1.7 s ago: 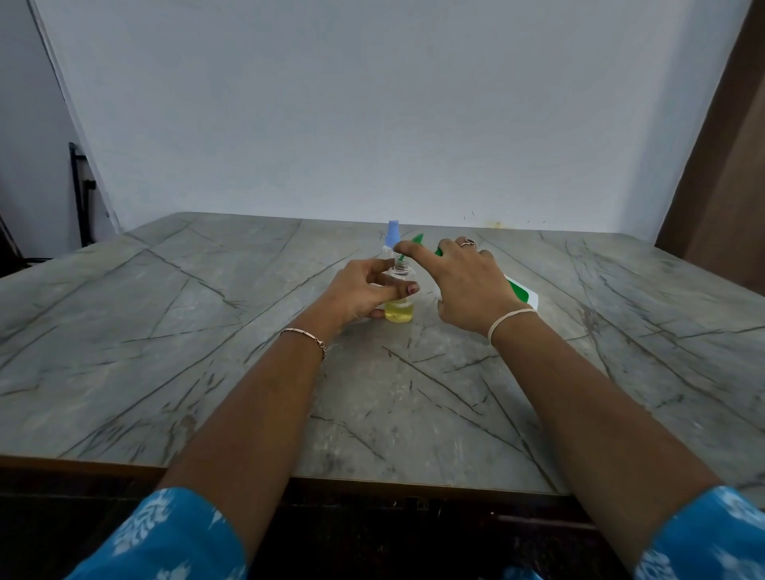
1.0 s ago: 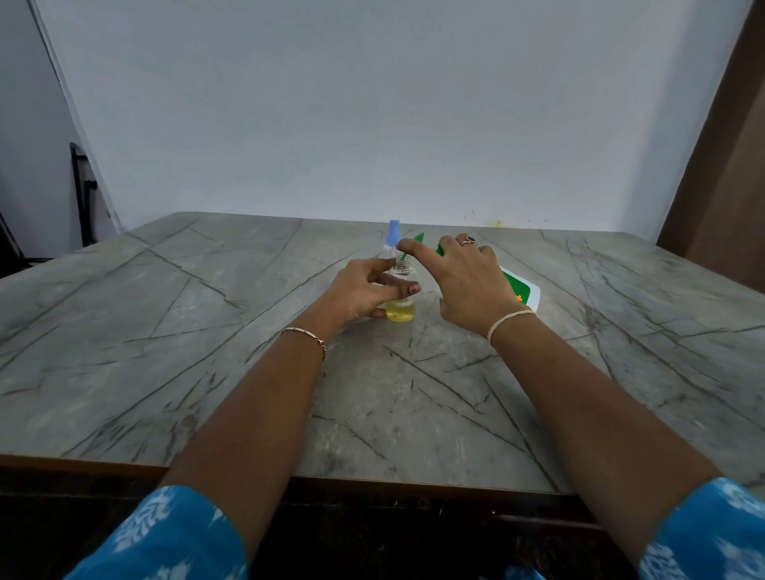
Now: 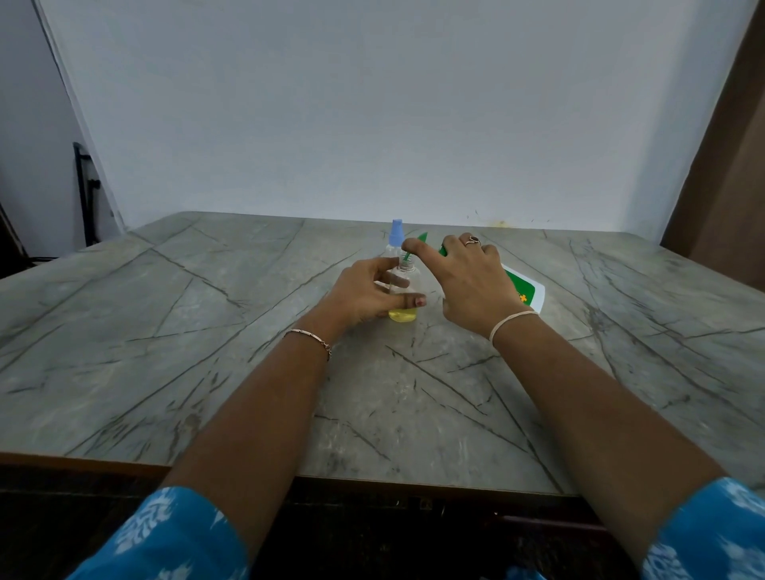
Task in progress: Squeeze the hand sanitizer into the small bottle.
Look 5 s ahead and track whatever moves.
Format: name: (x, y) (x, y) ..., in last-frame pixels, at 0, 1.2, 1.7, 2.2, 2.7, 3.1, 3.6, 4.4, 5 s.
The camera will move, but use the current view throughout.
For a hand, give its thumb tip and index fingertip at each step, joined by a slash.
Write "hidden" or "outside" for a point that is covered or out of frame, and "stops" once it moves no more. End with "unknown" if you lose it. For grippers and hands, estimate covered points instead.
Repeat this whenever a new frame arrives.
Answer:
left hand: (429, 299)/(408, 263) (421, 320)/(408, 262) stops

